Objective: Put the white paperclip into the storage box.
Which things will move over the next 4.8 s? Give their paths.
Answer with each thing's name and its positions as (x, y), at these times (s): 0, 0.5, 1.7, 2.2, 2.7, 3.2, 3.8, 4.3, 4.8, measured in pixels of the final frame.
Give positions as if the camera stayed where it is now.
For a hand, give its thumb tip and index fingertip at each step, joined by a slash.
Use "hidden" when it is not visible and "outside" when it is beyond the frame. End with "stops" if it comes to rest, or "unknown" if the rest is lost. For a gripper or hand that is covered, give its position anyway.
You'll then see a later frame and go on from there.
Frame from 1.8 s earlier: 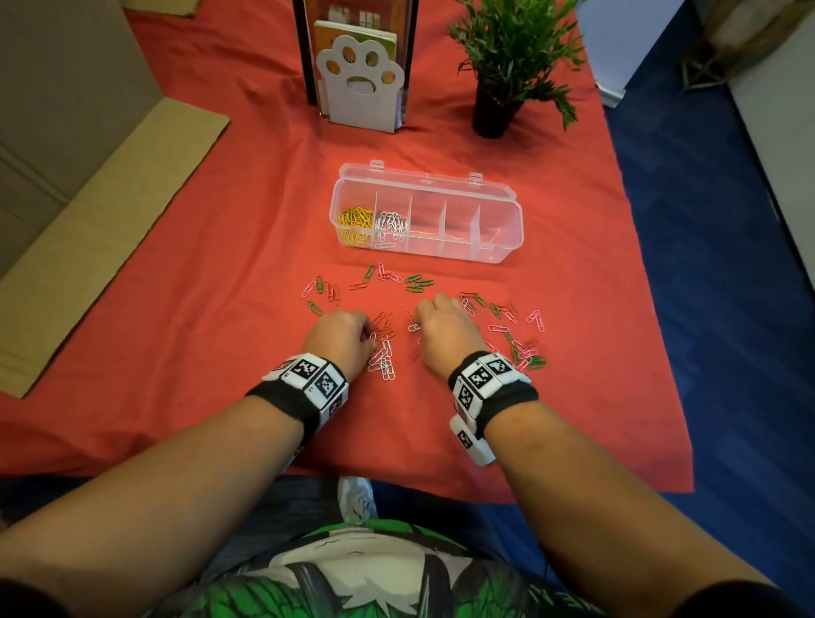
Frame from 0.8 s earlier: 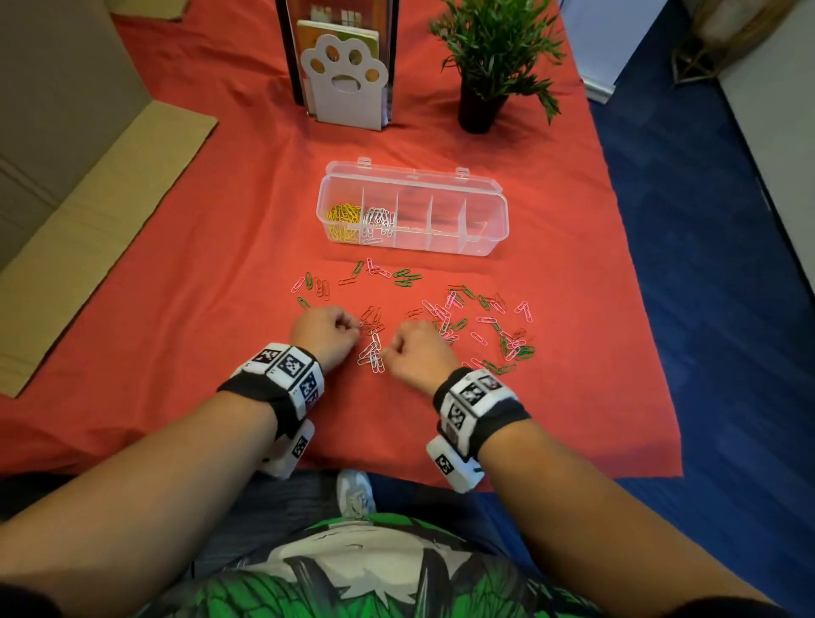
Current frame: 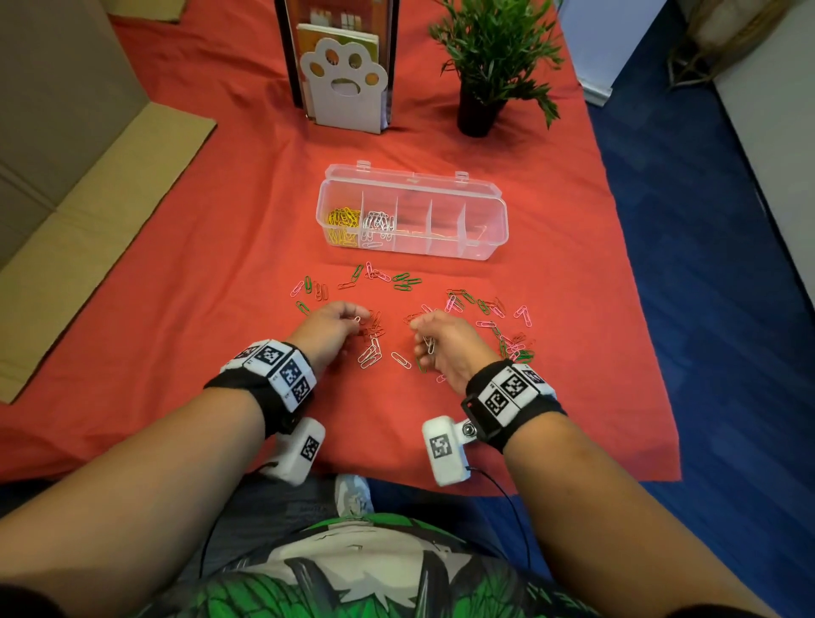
larger bunch of white paperclips: (371, 353) (374, 351) hidden hidden (394, 276) (407, 256) (413, 286) (383, 299) (379, 223)
small bunch of white paperclips: (429, 345) hidden hidden hidden (471, 286) hidden hidden hidden (469, 291)
left hand: (353, 327)/(368, 320) (369, 363)/(363, 358) (372, 334)/(378, 333) (384, 323)/(386, 326) (379, 245)/(408, 258) (403, 235)/(423, 227) (409, 244)/(440, 262) (394, 277)/(406, 273) (360, 201)/(374, 188)
right hand: (415, 333)/(412, 325) (411, 357)/(403, 341) (414, 348)/(408, 331) (412, 346)/(411, 346) (472, 270)/(447, 262) (457, 239)/(445, 226) (428, 269)/(425, 270) (465, 281)/(449, 277) (469, 283)/(452, 270)

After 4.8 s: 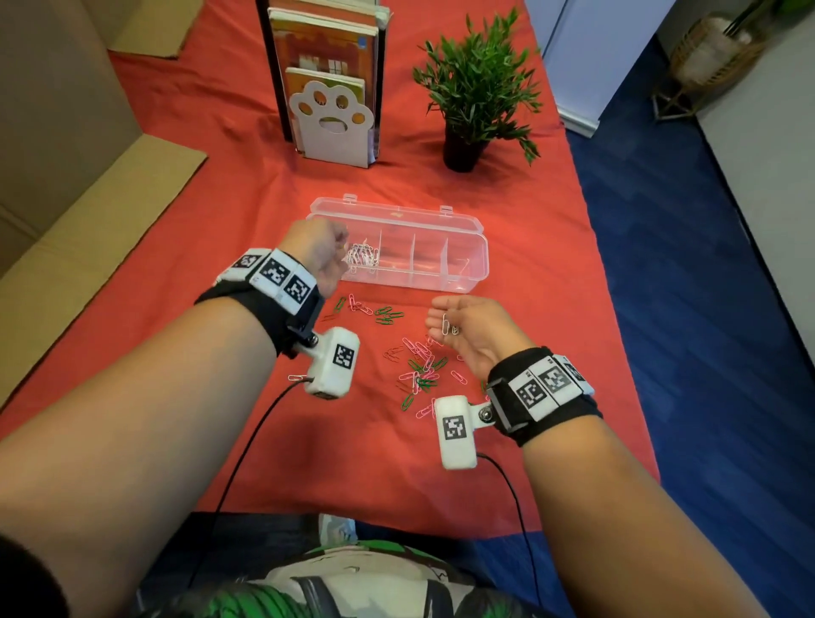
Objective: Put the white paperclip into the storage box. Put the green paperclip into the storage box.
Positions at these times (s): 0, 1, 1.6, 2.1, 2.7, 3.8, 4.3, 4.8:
left hand: (341, 238)/(355, 225) (296, 373)/(299, 369) (343, 225)/(348, 221) (381, 341)/(386, 335) (404, 382)/(406, 375) (398, 380)/(412, 381) (431, 385)/(424, 389) (420, 388)/(413, 387)
right hand: (448, 319)/(431, 306) (426, 320)/(411, 310) (468, 361)/(456, 353) (455, 372)/(437, 371) (432, 397)/(426, 379) (472, 386)/(464, 376) (495, 383)/(486, 380) (464, 372)/(460, 362)

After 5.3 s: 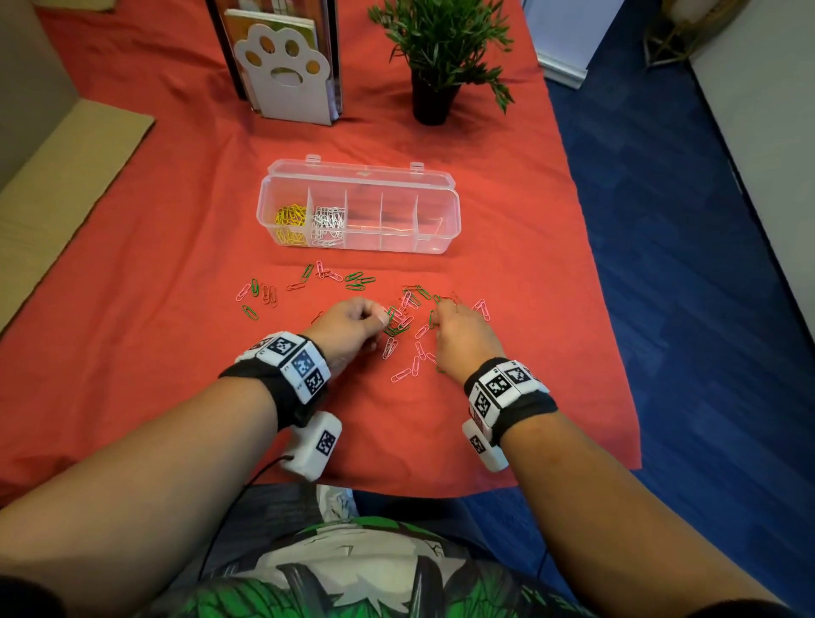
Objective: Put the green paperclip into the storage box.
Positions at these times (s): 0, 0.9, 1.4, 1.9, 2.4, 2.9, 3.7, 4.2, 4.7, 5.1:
bunch of green paperclips: hidden hidden (339, 293) (345, 294) (350, 295) (356, 297) (366, 301) (363, 312) (360, 322) hidden
bunch of green paperclips: hidden hidden hidden hidden (442, 301) (458, 299) (452, 320) (448, 334) hidden hidden
left hand: (384, 319)/(382, 318) (357, 286)/(357, 278) (338, 283)/(351, 282) (358, 287)/(354, 285) (353, 287)/(361, 287) (373, 281)/(382, 258) (372, 280)/(380, 286) (385, 328)/(389, 316) (364, 310)/(369, 317) (383, 306)/(385, 315)
right hand: (445, 337)/(438, 321) (449, 294)/(433, 291) (427, 293)/(432, 285) (446, 297)/(433, 286) (454, 294)/(445, 294) (445, 302)/(444, 302) (442, 336)/(441, 331) (433, 317)/(430, 313) (415, 308)/(413, 296) (437, 310)/(421, 299)

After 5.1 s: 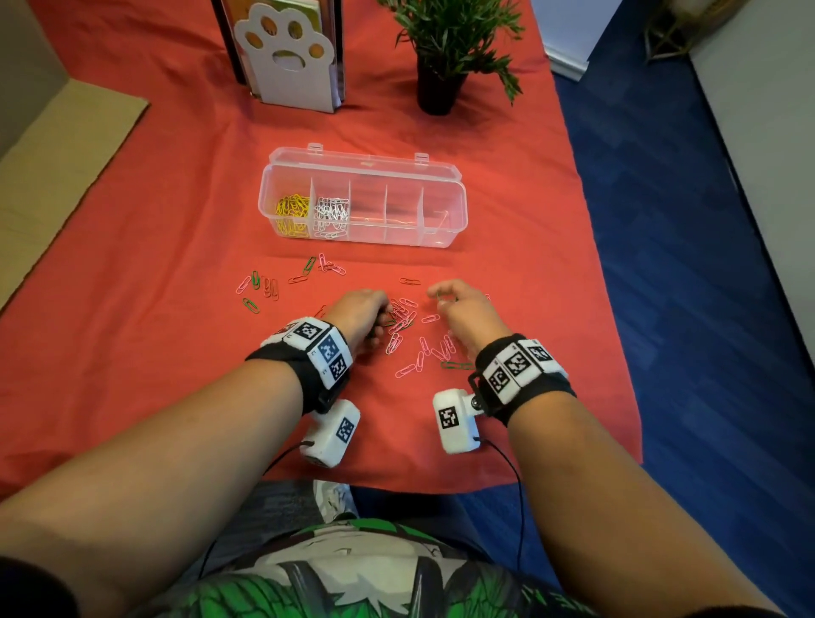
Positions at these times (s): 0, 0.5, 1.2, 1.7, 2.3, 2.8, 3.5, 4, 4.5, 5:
left hand: (388, 300)/(391, 310) (383, 324)/(387, 316) (387, 320)/(382, 315) (377, 315)/(387, 317) (382, 326)/(386, 322) (408, 326)/(404, 317) (390, 315)/(398, 317) (420, 312)/(421, 318) (448, 332)/(440, 329) (456, 329)/(459, 324)
right hand: (442, 305)/(427, 294) (467, 347)/(451, 348) (456, 354)/(453, 353) (479, 362)/(475, 359) (489, 349)/(480, 343) (466, 345)/(475, 327) (456, 347)/(462, 343) (499, 322)/(490, 320) (503, 351)/(488, 342) (478, 356)/(486, 348)

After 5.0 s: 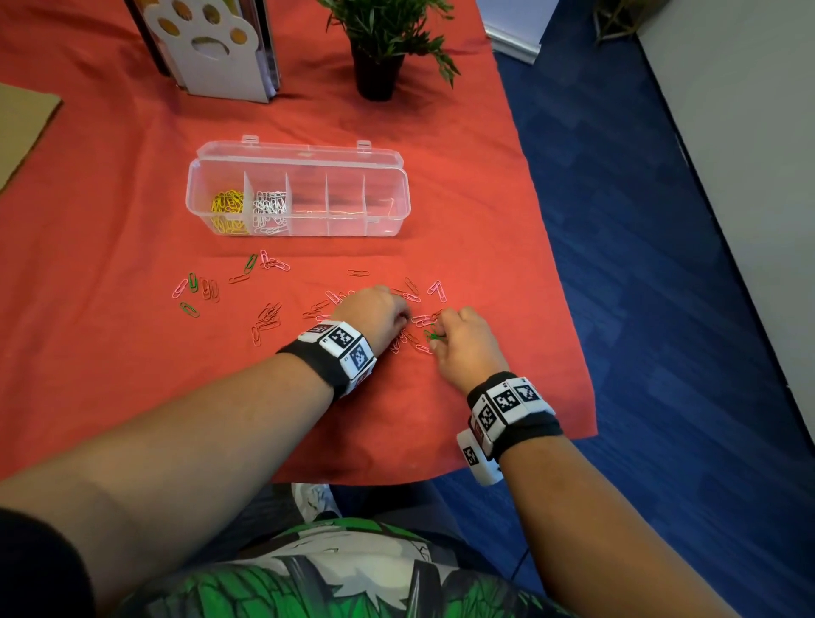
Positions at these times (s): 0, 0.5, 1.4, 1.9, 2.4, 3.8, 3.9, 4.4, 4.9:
bunch of green paperclips: hidden hidden (353, 318) hidden hidden (308, 208) stops
bunch of green paperclips: (436, 336) (434, 333) hidden hidden (487, 333) (396, 237) (383, 223) (306, 206) (313, 205)
left hand: (406, 317)/(410, 313) (386, 323)/(396, 311) (369, 304)/(380, 310) (435, 342)/(442, 335) (441, 331)/(431, 336) (277, 168)/(276, 156) (265, 177)/(279, 158) (172, 258)/(191, 233) (195, 286)/(187, 266)
right hand: (431, 343)/(439, 335) (426, 338)/(442, 326) (453, 331)/(447, 333) (468, 349)/(465, 350) (493, 312)/(486, 311) (378, 229)/(365, 226) (366, 214)/(349, 213) (318, 207)/(289, 200) (272, 273)/(254, 262)

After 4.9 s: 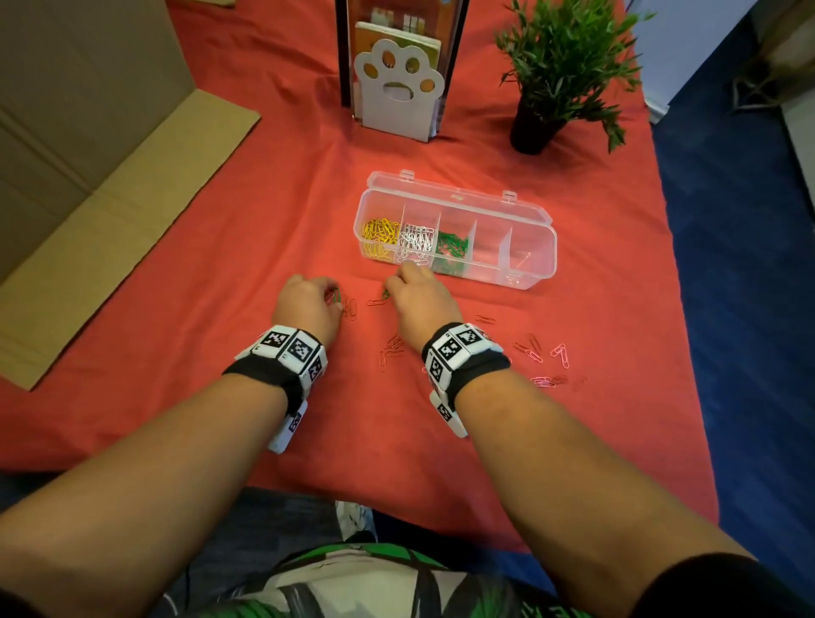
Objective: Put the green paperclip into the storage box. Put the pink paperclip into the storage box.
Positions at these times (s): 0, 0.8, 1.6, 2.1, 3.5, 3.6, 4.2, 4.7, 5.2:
left hand: (341, 303)/(335, 282) (352, 305)/(362, 294) (351, 326)/(363, 329) (367, 339)/(361, 344) (455, 213)/(458, 226) (448, 207)/(456, 209) (425, 353)/(429, 345) (433, 366)/(442, 362) (428, 357)/(445, 352)
right hand: (411, 305)/(396, 291) (447, 329)/(442, 309) (466, 365)/(465, 371) (456, 367)/(454, 360) (522, 253)/(509, 241) (501, 240)/(484, 225) (500, 348)/(486, 345) (481, 414)/(472, 401) (536, 386)/(528, 376)

